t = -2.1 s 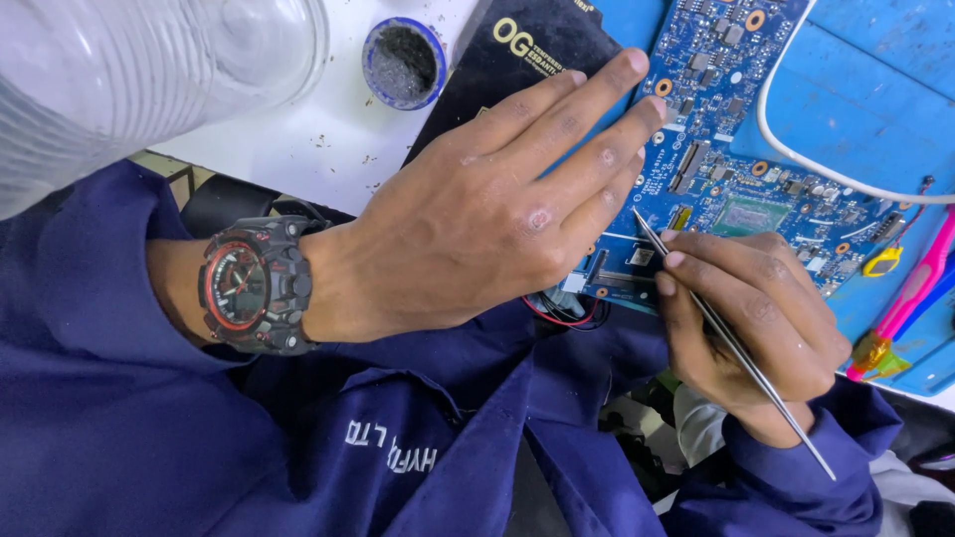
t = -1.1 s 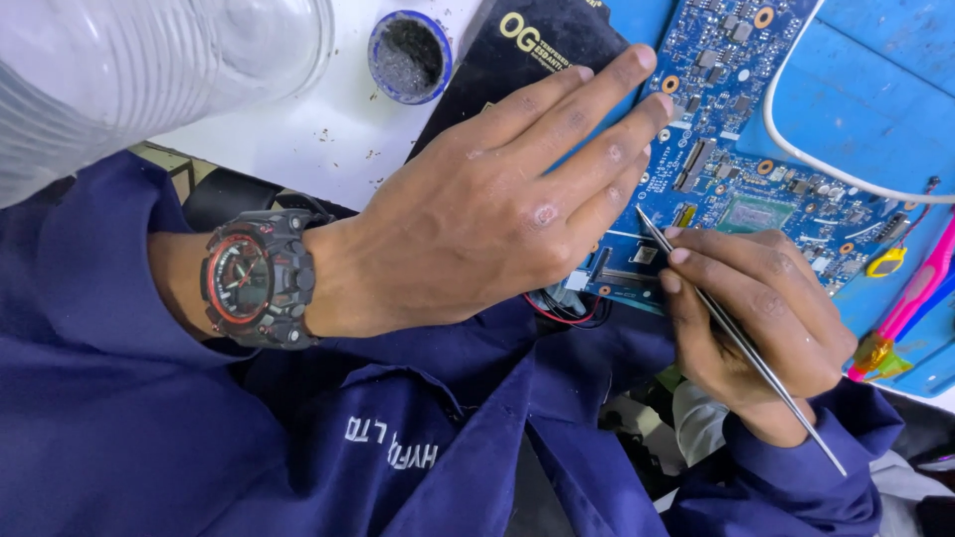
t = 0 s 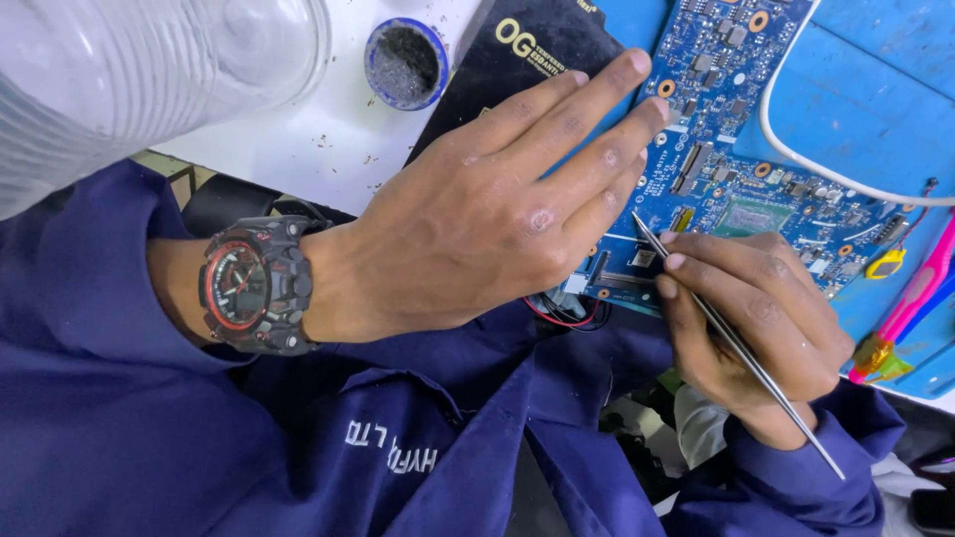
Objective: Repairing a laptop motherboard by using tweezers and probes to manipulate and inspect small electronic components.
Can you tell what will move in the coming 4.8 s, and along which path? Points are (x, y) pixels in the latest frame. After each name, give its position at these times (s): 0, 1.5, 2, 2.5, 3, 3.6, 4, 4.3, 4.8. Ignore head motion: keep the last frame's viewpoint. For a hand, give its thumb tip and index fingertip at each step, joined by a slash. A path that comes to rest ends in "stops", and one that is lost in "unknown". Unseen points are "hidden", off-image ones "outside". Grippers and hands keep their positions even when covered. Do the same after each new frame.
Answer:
metal curved tweezers: (739, 346) (748, 341) (748, 340) (747, 338) (750, 337) (745, 336) (769, 372) (743, 438) (756, 461)
left hand: (613, 170)/(639, 144) (615, 172)/(648, 135) (617, 168)/(645, 136) (610, 170)/(643, 136) (614, 170)/(643, 135) (612, 172)/(645, 136) (622, 189)/(639, 159) (645, 282)/(632, 264) (611, 251)/(605, 250)
right hand: (666, 271)/(669, 267) (678, 271)/(680, 260) (675, 272)/(679, 263) (672, 264)/(678, 257) (668, 265)/(677, 258) (671, 264)/(672, 259) (685, 291)/(695, 291) (674, 357)/(671, 336) (685, 380)/(679, 360)

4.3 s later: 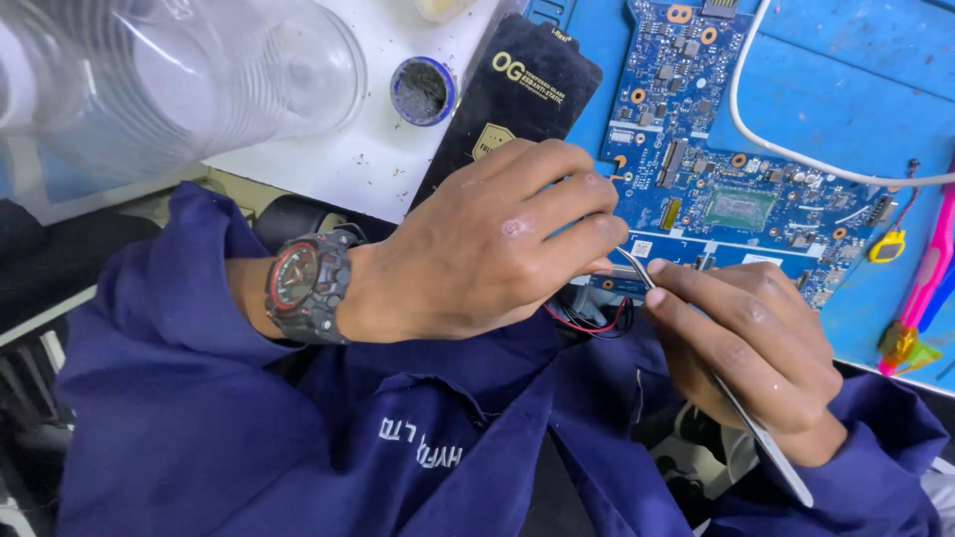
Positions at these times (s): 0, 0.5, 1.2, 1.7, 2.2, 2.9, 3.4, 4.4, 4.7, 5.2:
metal curved tweezers: (719, 379) (730, 396) (734, 299) (734, 301) (740, 300) (729, 300) (733, 300) (728, 302) (734, 300) (738, 301)
left hand: (618, 244)/(604, 228) (587, 219)/(583, 219) (589, 153)/(579, 166) (592, 157)/(585, 165) (595, 160)/(583, 165) (592, 168)/(591, 165) (588, 165)/(588, 159) (589, 168)/(591, 160) (588, 170)/(590, 162) (602, 167)/(608, 161)
right hand: (654, 313)/(650, 295) (663, 329)/(655, 311) (651, 242)/(663, 242) (650, 249)/(663, 244) (657, 241)/(670, 244) (653, 239)/(659, 245) (654, 239)/(663, 241) (657, 245)/(660, 243) (661, 239)/(665, 240) (660, 245)/(667, 241)

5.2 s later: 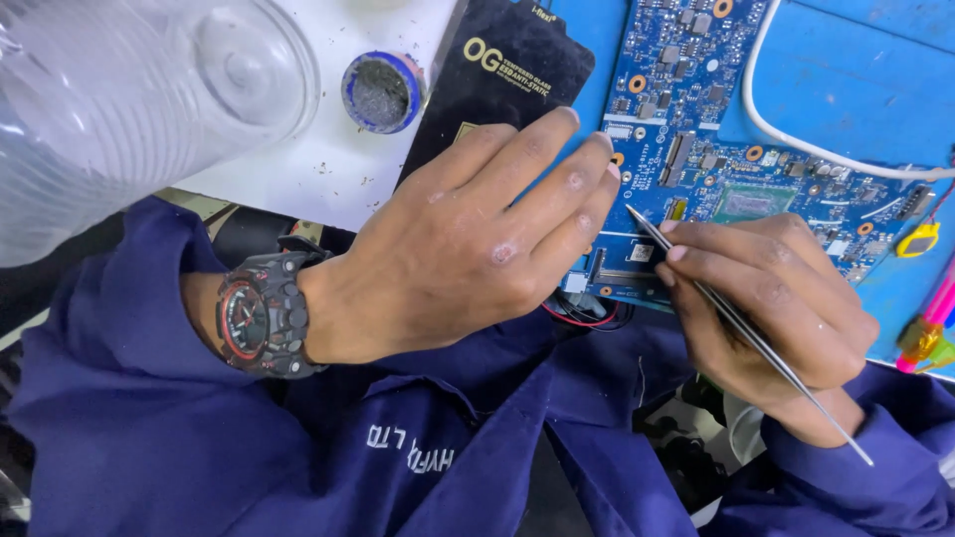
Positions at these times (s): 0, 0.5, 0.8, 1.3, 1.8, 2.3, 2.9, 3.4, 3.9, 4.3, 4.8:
metal curved tweezers: (751, 334) (756, 330) (752, 336) (754, 334) (752, 337) (757, 334) (753, 333) (755, 335) (717, 423) (792, 393) (742, 352)
left hand: (592, 189)/(600, 177) (594, 182)/(602, 170) (594, 182)/(603, 172) (593, 185)/(601, 175) (589, 182)/(598, 172) (591, 182)/(596, 174) (582, 179)/(597, 172) (580, 180)/(595, 173) (602, 236)/(572, 262) (557, 209)/(549, 239) (596, 209)/(624, 173)
right hand: (662, 265)/(670, 261) (658, 259)/(676, 254) (647, 265)/(666, 263) (659, 262)/(673, 260) (656, 260)/(671, 260) (661, 262)/(675, 260) (652, 264)/(673, 258) (664, 260)/(677, 264) (642, 349)/(632, 326) (707, 326)/(729, 304) (645, 281)/(654, 271)

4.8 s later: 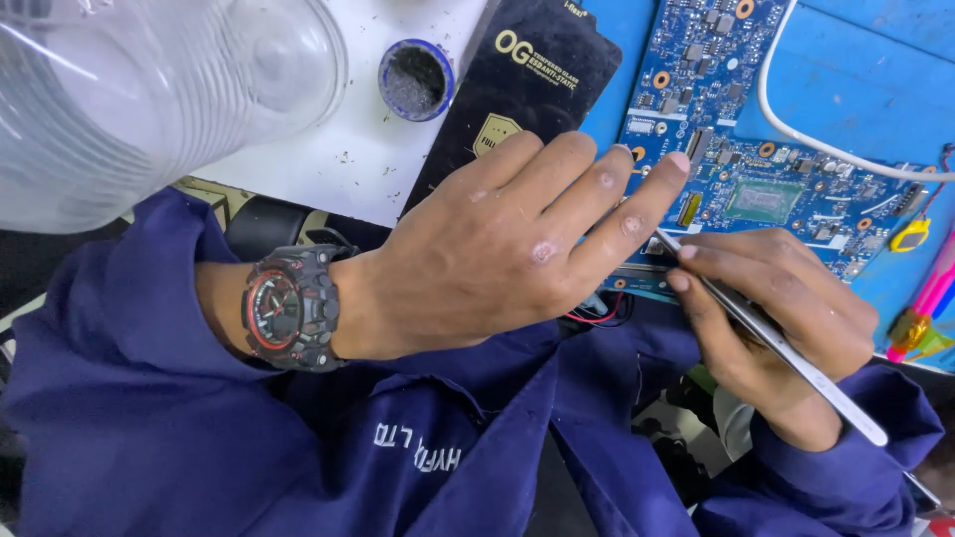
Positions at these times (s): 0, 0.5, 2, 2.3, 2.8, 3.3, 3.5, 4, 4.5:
metal curved tweezers: (771, 337) (773, 332) (752, 342) (748, 341) (739, 343) (745, 348) (753, 350) (756, 361) (759, 355)
left hand: (638, 196)/(668, 161) (647, 173)/(725, 142) (650, 169)/(735, 154) (651, 163)/(736, 151) (647, 169)/(731, 151) (638, 168)/(727, 158) (642, 180)/(725, 159) (635, 180)/(735, 168) (641, 221)/(682, 177)
right hand: (673, 271)/(682, 261) (674, 267)/(684, 256) (672, 275)/(676, 259) (670, 280)/(675, 257) (667, 277)/(665, 260) (671, 277)/(667, 264) (676, 272)/(675, 270) (686, 284)/(680, 281) (688, 290)/(684, 279)

